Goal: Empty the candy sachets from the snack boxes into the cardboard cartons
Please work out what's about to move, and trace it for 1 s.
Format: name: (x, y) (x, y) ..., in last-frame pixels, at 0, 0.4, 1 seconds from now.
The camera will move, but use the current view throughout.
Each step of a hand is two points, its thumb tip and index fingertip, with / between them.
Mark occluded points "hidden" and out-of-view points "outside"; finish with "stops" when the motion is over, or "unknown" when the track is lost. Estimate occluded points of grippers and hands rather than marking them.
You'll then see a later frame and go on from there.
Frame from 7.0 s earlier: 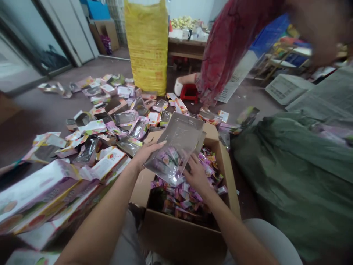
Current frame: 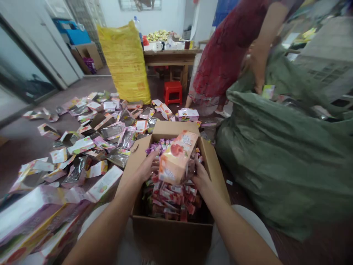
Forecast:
orange peach snack box: (178, 157) (167, 153) (137, 133)
right hand: (191, 155)/(188, 156) (182, 158)/(181, 157) (158, 179)/(162, 165)

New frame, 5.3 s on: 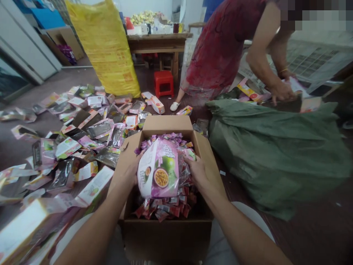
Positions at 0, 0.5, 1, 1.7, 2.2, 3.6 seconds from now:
purple passion fruit snack box: (159, 169) (162, 153) (138, 158) (117, 152) (132, 150) (233, 111)
left hand: (148, 151)/(155, 155) (147, 147)/(149, 146) (131, 145)/(141, 145) (109, 149)/(106, 145) (124, 149)/(128, 148) (134, 158)/(137, 157)
right hand: (182, 155)/(184, 154) (178, 150)/(176, 150) (167, 148)/(169, 155) (156, 169)/(161, 156) (177, 181)/(180, 169) (267, 91)/(238, 104)

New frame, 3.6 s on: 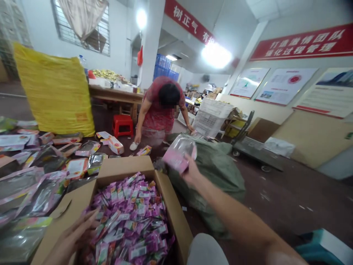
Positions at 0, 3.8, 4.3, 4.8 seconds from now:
green and pink guava snack box: hidden (131, 216) (131, 200) (110, 197)
left hand: (93, 217)/(94, 215) (112, 198)/(122, 205) (109, 197)/(104, 200) (94, 199)/(98, 199)
right hand: (193, 143)/(182, 148) (147, 199)/(155, 208) unknown

